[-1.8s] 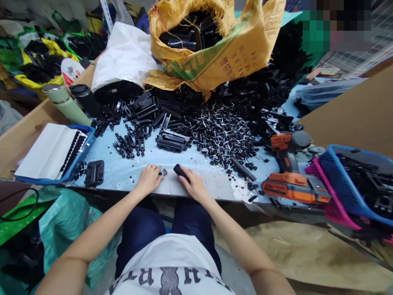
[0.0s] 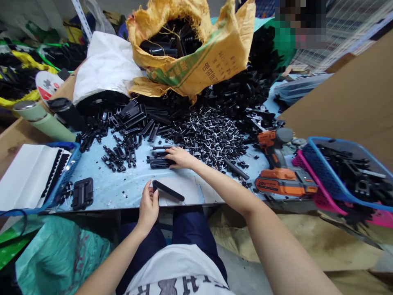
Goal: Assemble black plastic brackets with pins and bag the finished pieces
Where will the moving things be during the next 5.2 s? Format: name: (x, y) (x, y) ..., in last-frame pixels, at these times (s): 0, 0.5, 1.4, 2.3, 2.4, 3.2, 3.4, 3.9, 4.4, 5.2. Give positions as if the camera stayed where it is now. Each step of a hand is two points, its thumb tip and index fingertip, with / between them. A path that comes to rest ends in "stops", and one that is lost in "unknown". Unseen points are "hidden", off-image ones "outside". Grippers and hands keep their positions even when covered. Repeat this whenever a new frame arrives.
short black plastic link: (154, 188) (157, 191) (162, 198) stops
black plastic bracket plate: hidden hidden (201, 174) (190, 200) (190, 198) (190, 194) (195, 194) (199, 193) stops
left hand: (156, 190)/(151, 180) (170, 196)/(180, 187) (180, 167)/(174, 153) (176, 190)/(180, 182) (180, 192)/(181, 183) (186, 198)/(182, 186) (176, 158)/(177, 151) (164, 141)/(164, 139) (155, 185)/(154, 183) (158, 186)/(158, 182)
right hand: (168, 167)/(164, 158) (176, 125)/(172, 124) (195, 169)/(190, 160) (194, 204)/(197, 198) (191, 202)/(194, 197) (191, 197)/(195, 192) (194, 198)/(197, 192) (198, 154)/(198, 149) (204, 153)/(200, 148) (191, 181)/(191, 182)

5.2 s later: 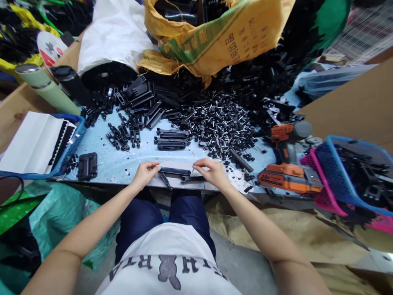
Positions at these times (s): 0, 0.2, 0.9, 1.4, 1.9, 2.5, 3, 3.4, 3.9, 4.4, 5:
long black plastic channel: (176, 171) (176, 171) (179, 172) (181, 190) (187, 191) hidden hidden hidden hidden hidden hidden
black plastic bracket plate: (200, 179) (200, 179) (202, 178) (202, 195) (207, 211) hidden hidden hidden hidden hidden hidden
short black plastic link: hidden hidden hidden hidden hidden hidden hidden (145, 149) (160, 168) (159, 168) (165, 169)
long black plastic channel: hidden hidden hidden hidden hidden hidden (160, 90) (185, 164) (190, 170) (169, 169) (171, 169)
left hand: (162, 167)/(161, 163) (162, 167)/(161, 164) (169, 175)/(172, 167) (182, 181)/(173, 187) (197, 221)/(203, 187) (176, 148)/(172, 136) unknown
right hand: (195, 165)/(195, 167) (194, 167)/(193, 170) (192, 180)/(188, 172) (206, 200)/(209, 192) (194, 178)/(182, 168) (167, 113)/(169, 113) (171, 97)/(176, 97) (196, 165)/(196, 157) (188, 158)/(197, 150) (172, 171)/(170, 159) (172, 175)/(166, 162)

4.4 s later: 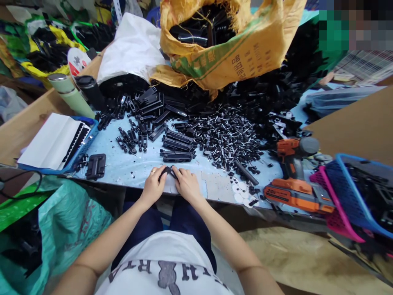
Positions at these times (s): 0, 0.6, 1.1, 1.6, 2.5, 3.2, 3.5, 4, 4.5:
short black plastic link: (163, 173) (170, 173) (174, 173) (168, 177) (169, 190) hidden hidden hidden (174, 186)
long black plastic channel: (173, 174) (176, 173) (180, 174) (184, 180) (182, 175) (178, 179) (178, 177) (191, 178) (191, 178)
black plastic bracket plate: hidden hidden hidden hidden (226, 92) (197, 189) (198, 183) (212, 190) (212, 190)
left hand: (165, 173)/(168, 166) (172, 178)/(174, 167) (170, 175)/(176, 165) (167, 177)/(168, 169) (173, 178)/(177, 174) (193, 196)/(188, 179) (193, 191)/(188, 177) (220, 163)/(220, 164) (172, 168)/(170, 167)
right hand: (176, 177)/(174, 165) (175, 181)/(171, 167) (178, 179)/(178, 162) (190, 162)/(188, 153) (222, 102)/(221, 93) (196, 192)/(200, 188) (198, 187)/(202, 184) (222, 175)/(220, 172) (207, 179)/(206, 175)

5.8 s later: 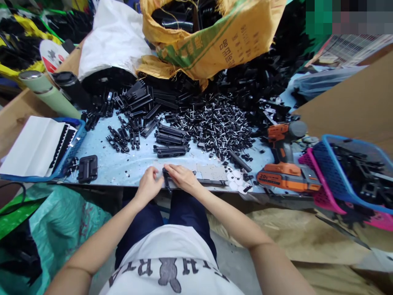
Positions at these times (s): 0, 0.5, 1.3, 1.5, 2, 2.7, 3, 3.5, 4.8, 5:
long black plastic channel: (174, 173) (176, 174) (178, 175) (178, 175) (182, 179) (179, 177) (176, 181) (181, 187) hidden hidden
black plastic bracket plate: (208, 181) (208, 181) (208, 181) (208, 181) (200, 185) (203, 178) (196, 186) (199, 202) hidden hidden
long black plastic channel: hidden hidden hidden hidden hidden hidden hidden hidden (180, 140) (180, 160)
left hand: (163, 177)/(162, 173) (168, 179)/(164, 183) (166, 179)/(162, 181) (163, 178)/(161, 177) (184, 171)/(180, 176) (179, 167)/(172, 171) (178, 177)/(168, 181) (195, 212)/(198, 189) (106, 123)/(96, 120) (113, 126)/(104, 124)
right hand: (171, 176)/(164, 167) (175, 175)/(163, 166) (173, 177)/(162, 168) (180, 181)/(173, 170) (198, 189)/(206, 185) (183, 182)/(184, 172) (195, 192)/(204, 186) (188, 172)/(179, 161) (192, 143)/(197, 139) (194, 164)/(199, 158)

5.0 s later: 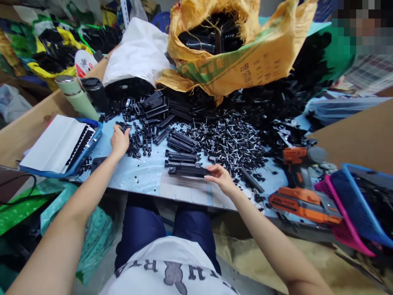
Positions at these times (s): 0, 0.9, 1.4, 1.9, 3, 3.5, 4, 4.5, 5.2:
short black plastic link: hidden (165, 176) (181, 181) (174, 183) hidden hidden hidden hidden hidden
long black plastic channel: (192, 171) (205, 186) (190, 183) (189, 189) (182, 184) (179, 186) (180, 188) (194, 189) (194, 189)
black plastic bracket plate: hidden hidden hidden hidden (212, 134) (200, 198) (202, 197) (214, 198) (214, 198)
left hand: (129, 131)/(121, 128) (165, 176)/(165, 168) (183, 187)/(185, 176) (178, 187)/(177, 173) (186, 189)/(188, 181) (198, 206)/(193, 187) (200, 207)/(193, 189) (219, 161)/(219, 162) (215, 160)/(213, 158)
right hand: (206, 178)/(210, 172) (205, 181)/(203, 170) (189, 187)/(184, 173) (193, 172)/(190, 163) (212, 146)/(213, 140) (205, 202)/(208, 197) (208, 202)/(212, 196) (223, 174)/(222, 172) (209, 188)/(211, 189)

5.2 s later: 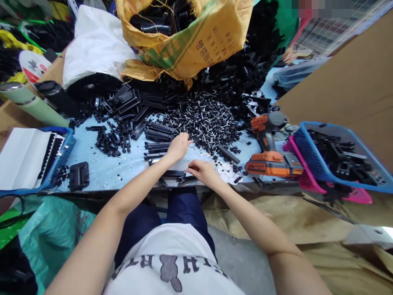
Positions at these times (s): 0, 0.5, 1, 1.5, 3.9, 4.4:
orange cordless drill: (271, 146) (271, 146) (271, 146) (271, 146) (265, 135) (169, 112)
left hand: (189, 142)/(188, 141) (157, 168)/(153, 172) (157, 169)/(153, 167) (177, 181)/(174, 169) (180, 145)/(171, 135) (182, 150)/(173, 137)
right hand: (187, 169)/(189, 170) (182, 175)/(183, 174) (186, 181)/(181, 172) (185, 184)/(181, 173) (237, 125)/(242, 124) (159, 120)/(161, 118)

